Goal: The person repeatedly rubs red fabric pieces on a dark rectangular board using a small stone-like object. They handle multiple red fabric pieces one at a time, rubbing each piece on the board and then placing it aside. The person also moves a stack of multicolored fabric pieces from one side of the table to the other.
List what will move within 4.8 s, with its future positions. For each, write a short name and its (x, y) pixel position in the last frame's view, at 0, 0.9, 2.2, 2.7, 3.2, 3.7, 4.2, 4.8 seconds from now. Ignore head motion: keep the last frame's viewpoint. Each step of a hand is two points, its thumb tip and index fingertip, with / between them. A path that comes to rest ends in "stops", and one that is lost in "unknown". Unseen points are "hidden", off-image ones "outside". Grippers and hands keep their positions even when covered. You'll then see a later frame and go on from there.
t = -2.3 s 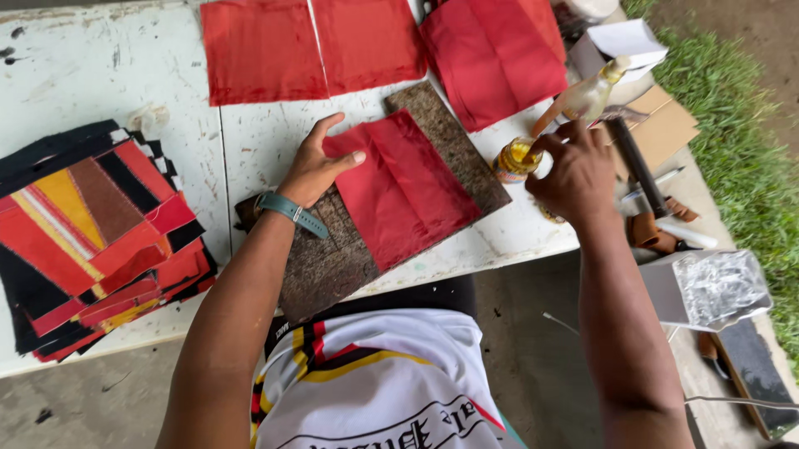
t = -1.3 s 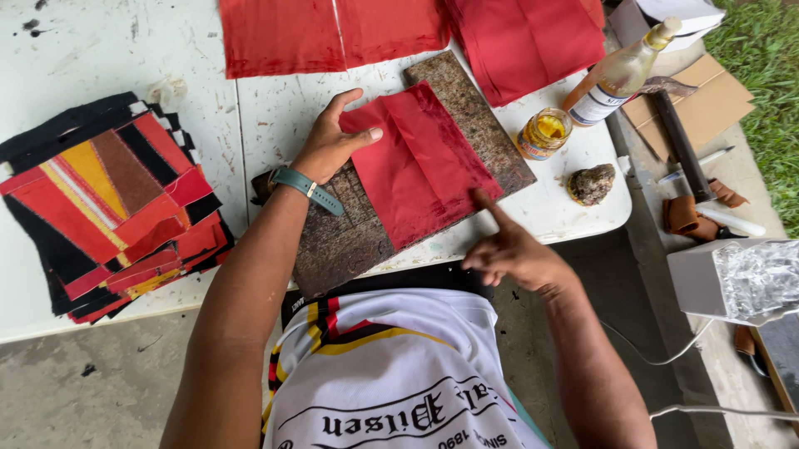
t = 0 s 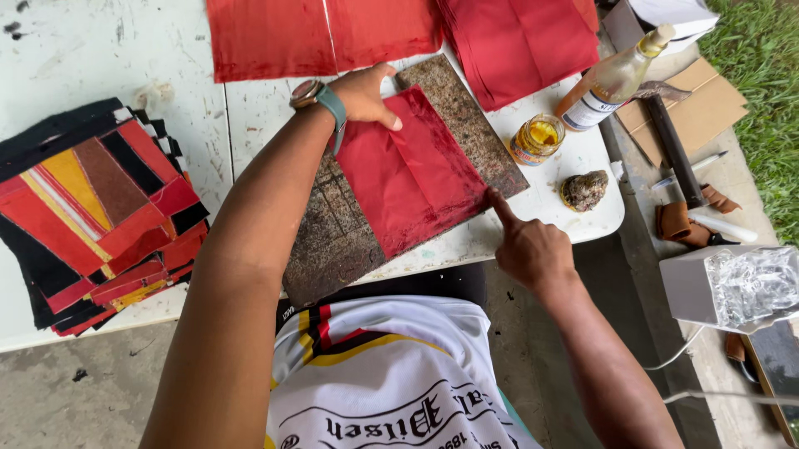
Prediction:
dark red fabric piece with glued edges: (407, 172) (436, 186) (410, 185) (398, 188) (403, 187) (398, 186) (399, 192) (399, 192)
left hand: (398, 129)/(393, 66) (426, 168)/(458, 111) (370, 214)/(327, 143) (357, 220)/(338, 158) (359, 189)/(325, 134) (354, 162)/(318, 116) (347, 166)/(321, 123) (346, 169)/(321, 128)
right hand: (511, 244)/(494, 189) (568, 173)/(528, 139) (506, 262)/(509, 195) (484, 266)/(483, 200) (388, 331)/(367, 261) (459, 267)/(457, 204) (566, 176)/(543, 136) (591, 192)/(562, 162)

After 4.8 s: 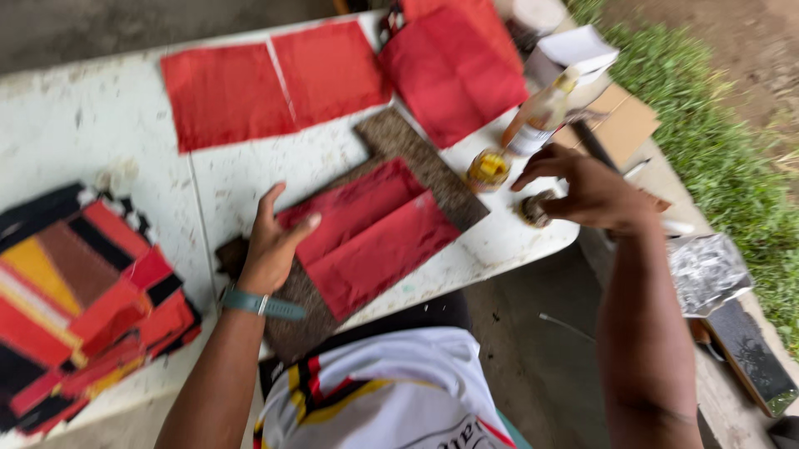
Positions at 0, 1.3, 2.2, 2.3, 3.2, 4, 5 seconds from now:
left hand: (314, 220)/(286, 185) (318, 213)/(286, 178) (319, 210)/(286, 176) (319, 212)/(288, 177) (315, 212)/(288, 178) (308, 209)/(287, 178) (325, 188)/(305, 155)
right hand: (541, 210)/(511, 187) (469, 287)/(449, 238) (372, 360)/(331, 297) (416, 314)/(393, 258) (510, 206)/(503, 166) (533, 230)/(513, 189) (381, 357)/(352, 290)

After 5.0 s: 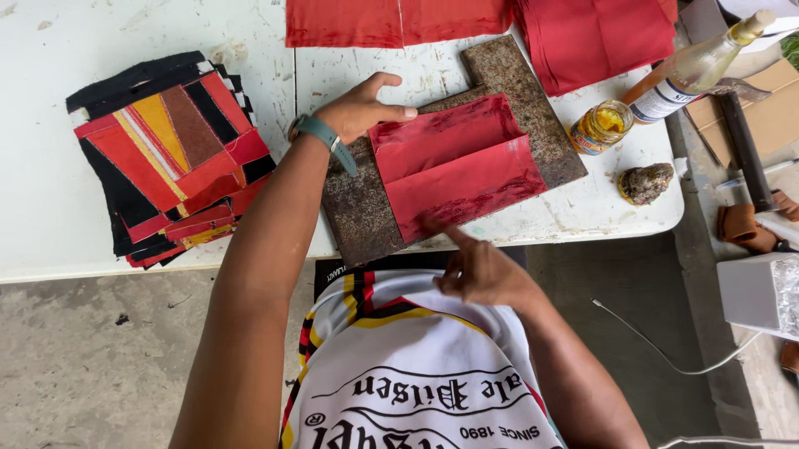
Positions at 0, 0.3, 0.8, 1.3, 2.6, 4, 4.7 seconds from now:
dark red fabric piece with glued edges: (454, 166) (455, 168) (451, 181) (482, 189) (451, 153) (459, 150) (458, 146)
left hand: (418, 115)/(403, 77) (440, 120)/(425, 82) (484, 132)/(492, 77) (502, 174)/(546, 130) (412, 107)/(383, 85) (425, 145)/(382, 101) (447, 202)/(446, 164)
right hand: (437, 292)/(422, 222) (435, 288)/(417, 222) (534, 247)/(525, 201) (605, 175)/(576, 146) (538, 259)/(530, 202) (611, 161)/(614, 134) (601, 154)/(610, 134)

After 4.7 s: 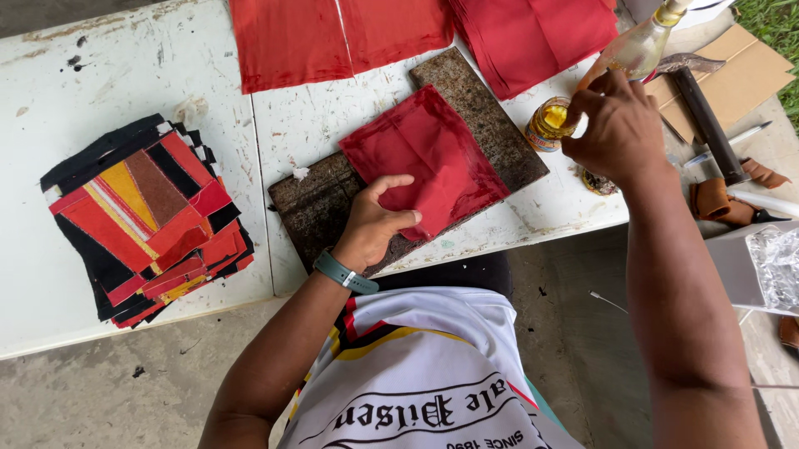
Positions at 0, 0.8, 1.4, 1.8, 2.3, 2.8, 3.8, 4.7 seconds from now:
left hand: (420, 216)/(415, 179) (400, 195)/(373, 143) (381, 144)/(356, 118) (376, 146)/(355, 122) (378, 151)/(359, 123) (377, 149)/(358, 123) (369, 118)/(347, 101) (410, 106)/(383, 56)
right hand: (566, 146)/(571, 125) (439, 283)/(446, 205) (475, 258)/(462, 200) (583, 160)/(564, 116) (615, 163)/(581, 128) (484, 277)/(464, 204) (465, 268)/(438, 215) (495, 252)/(472, 214)

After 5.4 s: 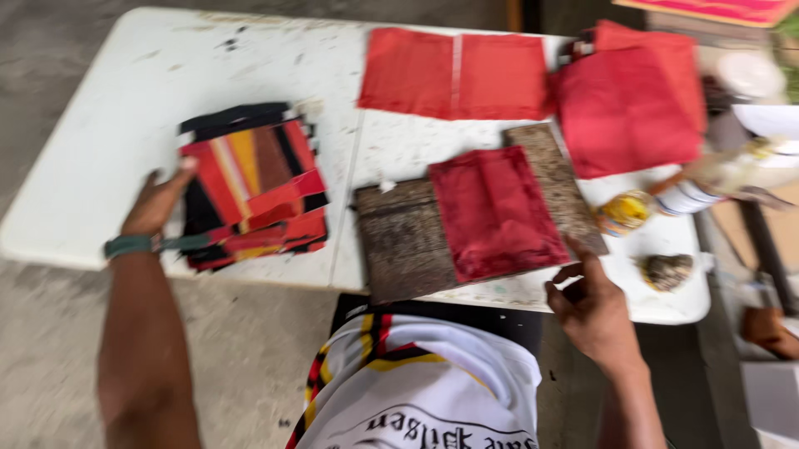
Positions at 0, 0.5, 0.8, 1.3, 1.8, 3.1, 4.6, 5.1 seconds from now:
dark red fabric piece with glued edges: (496, 213) (496, 213) (493, 214) (494, 213) (492, 207) (436, 222) stops
stack of multicolored patchwork fabric pieces: (251, 185) (251, 185) (251, 185) (251, 185) (251, 185) (251, 185) (260, 187) (255, 150)
left hand: (193, 159)/(151, 168) (458, 172)/(437, 128) (483, 177)/(446, 170) (460, 175)/(446, 140) (447, 160)/(430, 127) (433, 170)/(420, 144) (193, 169)/(210, 167) (234, 168)/(227, 137)
right hand: (552, 289)/(572, 238) (572, 289)/(599, 240) (575, 286)/(607, 241) (570, 283)/(604, 240) (558, 280)/(589, 236) (532, 211)/(624, 160) (303, 215)/(311, 152) (297, 199)/(355, 130)

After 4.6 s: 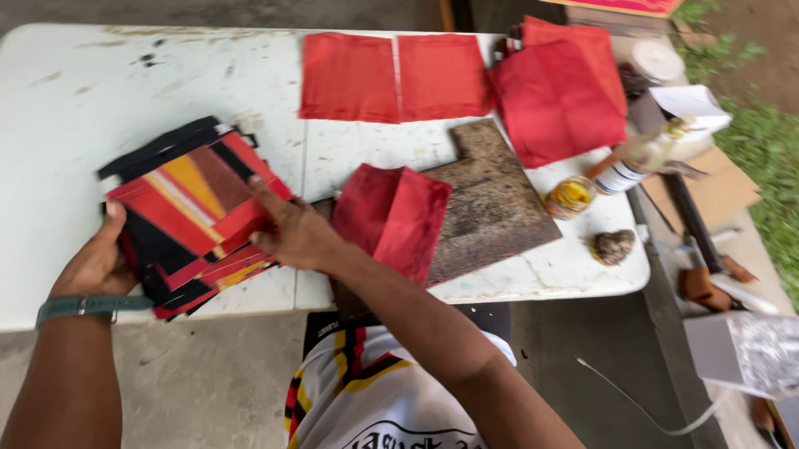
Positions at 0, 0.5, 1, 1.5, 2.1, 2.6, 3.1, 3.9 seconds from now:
dark red fabric piece with glued edges: (391, 222) (391, 222) (391, 222) (391, 222) (391, 222) (370, 233) (369, 230) (235, 191)
stack of multicolored patchwork fabric pieces: (197, 212) (177, 176) (485, 128) outside (747, 248) (715, 251) (666, 257) (666, 257)
left hand: (115, 201)/(136, 195) (163, 195)/(151, 162) (488, 177)/(480, 54) outside/(794, 222) (722, 299)/(705, 227) (346, 177)/(304, 145) (354, 184)/(323, 142) (207, 172)/(161, 135)
right hand: (250, 236)/(250, 168) (241, 221)/(295, 141) (622, 222)/(626, 116) outside unknown

